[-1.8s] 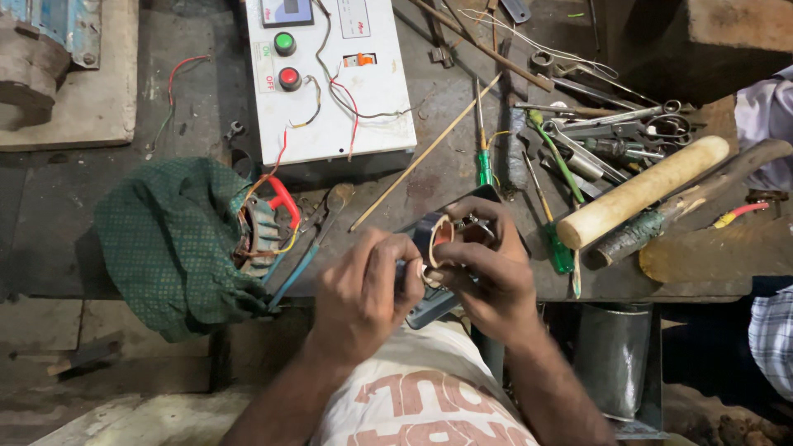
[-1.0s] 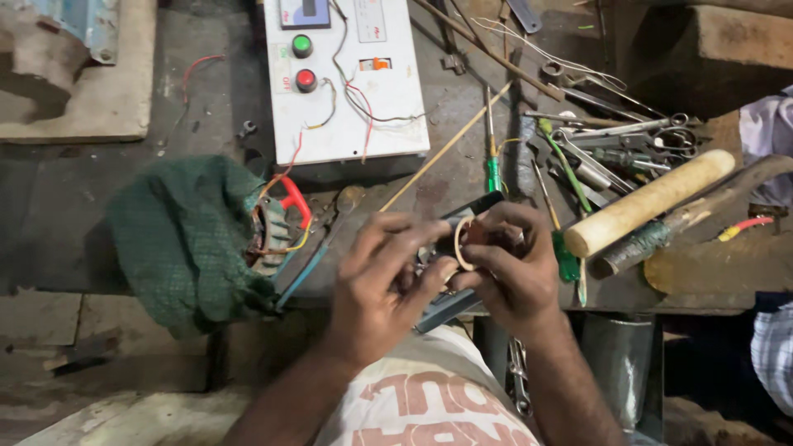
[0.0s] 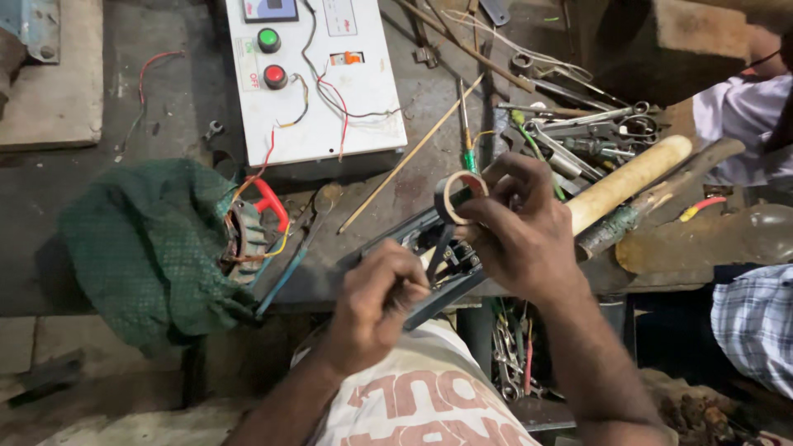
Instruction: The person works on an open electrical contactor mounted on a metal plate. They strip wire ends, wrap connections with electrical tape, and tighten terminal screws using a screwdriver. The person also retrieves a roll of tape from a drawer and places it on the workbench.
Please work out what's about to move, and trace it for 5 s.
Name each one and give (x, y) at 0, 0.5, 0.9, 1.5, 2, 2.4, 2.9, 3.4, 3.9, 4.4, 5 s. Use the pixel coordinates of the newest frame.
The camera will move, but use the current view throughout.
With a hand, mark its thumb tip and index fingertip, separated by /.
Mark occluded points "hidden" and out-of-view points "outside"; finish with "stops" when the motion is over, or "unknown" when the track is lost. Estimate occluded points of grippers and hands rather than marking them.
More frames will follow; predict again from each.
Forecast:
roll of black electrical tape: (461, 198) (499, 217) (478, 254) (461, 274) (398, 139) (370, 130) (376, 124) stops
short yellow and black wire: (305, 105) (305, 105) (305, 105) (305, 105) (305, 105) (305, 105) (305, 105) (305, 105) (302, 88) (328, 142) (373, 233)
strip of black tape: hidden hidden hidden hidden hidden hidden (368, 277) (406, 326) (437, 300) (449, 250) (448, 250)
left hand: (427, 287)/(415, 283) (391, 259)/(405, 228) (457, 291)/(468, 260) (434, 335)/(424, 323) (366, 292)/(360, 291) (305, 278)/(321, 259) (351, 308)/(371, 256) (247, 196)/(242, 162) (289, 117)/(289, 110) (343, 172)/(335, 160) (379, 258)/(376, 242)
right hand: (460, 232)/(469, 213) (518, 257)/(485, 229) (489, 306)/(465, 257) (470, 303)/(472, 289) (415, 162)/(404, 141) (386, 147)/(375, 129) (376, 275)/(371, 201) (401, 316)/(395, 251) (437, 315)/(439, 253) (449, 259)/(493, 205) (402, 259)/(491, 213)

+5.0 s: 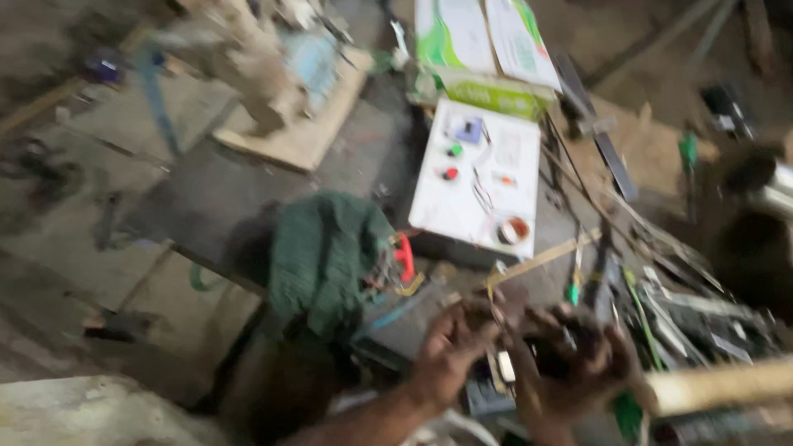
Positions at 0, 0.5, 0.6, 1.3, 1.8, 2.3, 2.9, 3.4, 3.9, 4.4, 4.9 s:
short yellow and black wire: (494, 307) (481, 307) (477, 313) (464, 346) (457, 355) (455, 356) (463, 312) (468, 306) (473, 299) (477, 300) (479, 305)
strip of black tape: (556, 348) (569, 337) (566, 345) (528, 421) (550, 367) (513, 361) (517, 347) (506, 323) (492, 294) (495, 291) (499, 292)
left hand: (494, 329)/(496, 315) (458, 346)/(467, 335) (461, 349)/(472, 337) (473, 361)/(472, 345) (469, 361)/(465, 343) (475, 367)/(474, 346) (458, 319)/(453, 317) (437, 311)/(460, 293) (459, 297)/(466, 266) (466, 299)/(478, 268) (458, 298)/(479, 268)
right hand: (511, 339)/(615, 326) (543, 390)/(626, 358) (614, 411)/(601, 350) outside/(529, 383) (483, 393)/(616, 411) (478, 388)/(600, 391) (528, 375)/(625, 319) (524, 338)/(633, 292) (504, 305)/(605, 246) (493, 309)/(586, 238) (500, 311)/(579, 234)

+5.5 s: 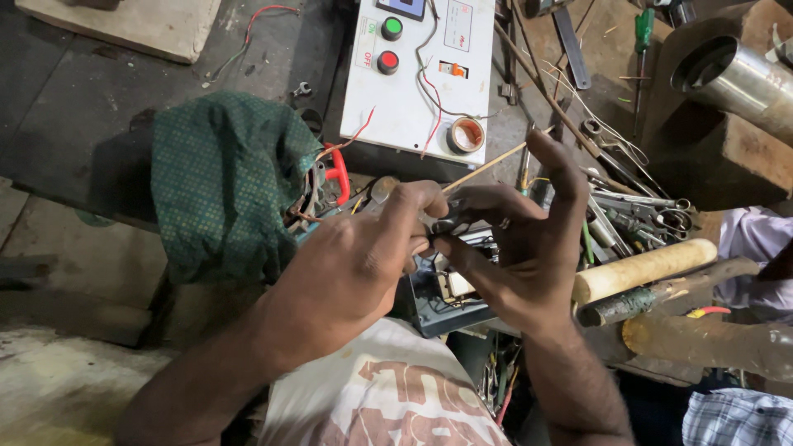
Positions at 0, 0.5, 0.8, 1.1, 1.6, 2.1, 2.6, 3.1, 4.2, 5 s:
short yellow and black wire: (428, 237) (432, 249) (432, 244) (433, 238) (430, 252) (431, 263) (434, 261) (426, 274) (411, 281) (425, 281)
left hand: (419, 239)/(434, 202) (433, 261)/(429, 228) (416, 282)/(449, 240) (413, 287)/(439, 254) (422, 263)/(415, 243) (427, 277)/(419, 268) (426, 277)/(417, 276) (413, 285)/(421, 284) (393, 298)/(393, 293) (411, 286)/(412, 289)
right hand: (442, 244)/(544, 149) (448, 240)/(530, 135) (450, 235)/(526, 127) (448, 243)/(492, 126) (450, 264)/(460, 221) (470, 264)/(468, 248) (456, 269)/(460, 254) (436, 289)/(449, 293) (469, 270)/(458, 246) (445, 283)/(449, 282)

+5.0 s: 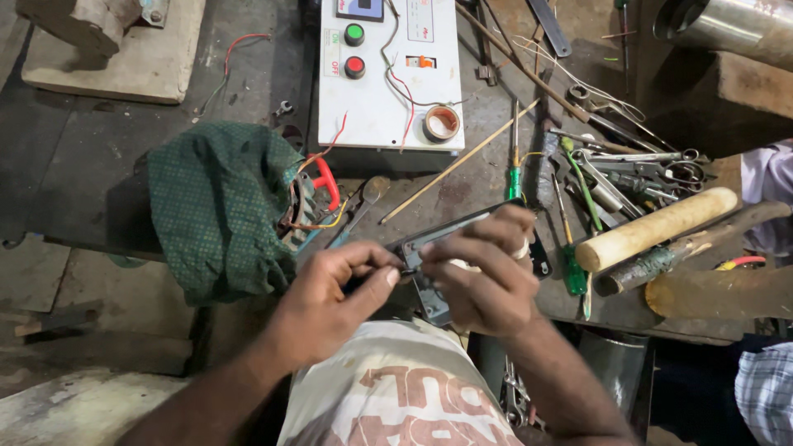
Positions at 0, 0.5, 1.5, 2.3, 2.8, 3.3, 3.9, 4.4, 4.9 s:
short yellow and black wire: (408, 269) (405, 263) (406, 246) (411, 257) (408, 252) (393, 243) (402, 244) (404, 256) (392, 251)
left hand: (396, 276)/(399, 279) (403, 285)/(394, 269) (392, 260)/(397, 270) (404, 279)/(397, 263) (395, 270)/(396, 255) (381, 254)/(387, 255) (395, 258)/(393, 247) (389, 273)/(397, 243) (386, 262)/(379, 251)
right hand: (424, 267)/(428, 266) (414, 266)/(409, 245) (434, 254)/(433, 245) (419, 250)/(418, 233) (414, 253)/(397, 223) (422, 250)/(420, 234) (419, 246)/(418, 231) (412, 250)/(412, 245) (416, 260)/(403, 235)

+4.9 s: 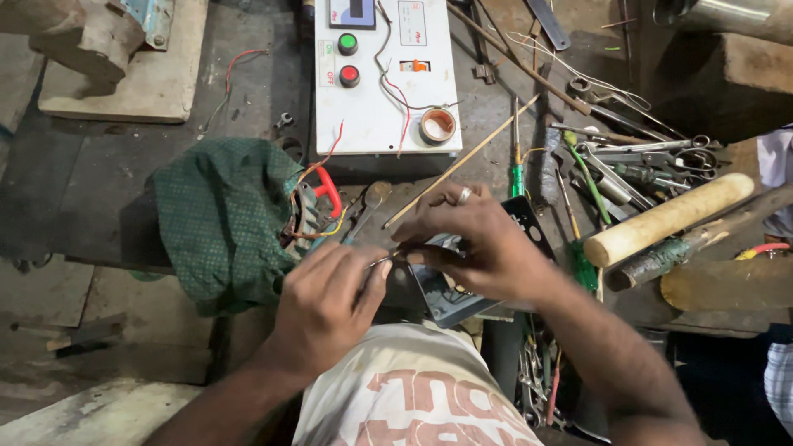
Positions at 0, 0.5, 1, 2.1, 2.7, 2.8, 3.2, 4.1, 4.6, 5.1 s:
short yellow and black wire: (389, 256) (383, 251) (379, 253) (388, 268) (386, 271) (387, 264) (419, 269) (473, 314) (529, 338) (542, 291)
left hand: (382, 267)/(376, 257) (374, 259)/(378, 263) (370, 256)/(370, 264) (376, 282)/(373, 275) (380, 284)/(377, 268) (375, 285)/(375, 262) (379, 290)/(398, 262) (436, 310)/(445, 301) (499, 336)/(505, 337) (512, 297)/(518, 298)
right hand: (413, 264)/(400, 239) (411, 267)/(398, 242) (405, 267)/(391, 241) (422, 260)/(411, 240) (396, 272)/(391, 259) (401, 268)/(397, 247) (467, 255)/(451, 241) (513, 315)/(518, 303) (539, 317)/(532, 310) (554, 304)/(565, 286)

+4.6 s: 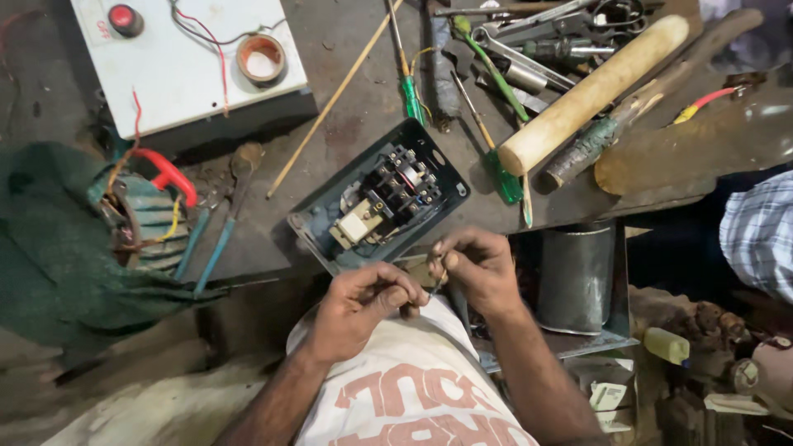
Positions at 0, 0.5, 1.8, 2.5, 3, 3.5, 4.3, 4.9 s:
short yellow and black wire: (437, 282) (443, 228) (418, 221) (408, 220) (418, 215) (412, 210) (429, 215) (432, 217)
left hand: (400, 292)/(408, 290) (411, 244)/(419, 243) (371, 239)/(377, 232) (373, 227)/(374, 220) (387, 230)/(388, 215) (395, 230)/(394, 211) (420, 270)/(419, 206) (423, 254)/(423, 206)
right hand: (448, 256)/(442, 248) (459, 238)/(466, 216) (443, 212)/(448, 206) (447, 208)/(445, 201) (445, 209)/(444, 203) (426, 207)/(434, 203) (435, 222)/(443, 214) (438, 229)/(438, 212)

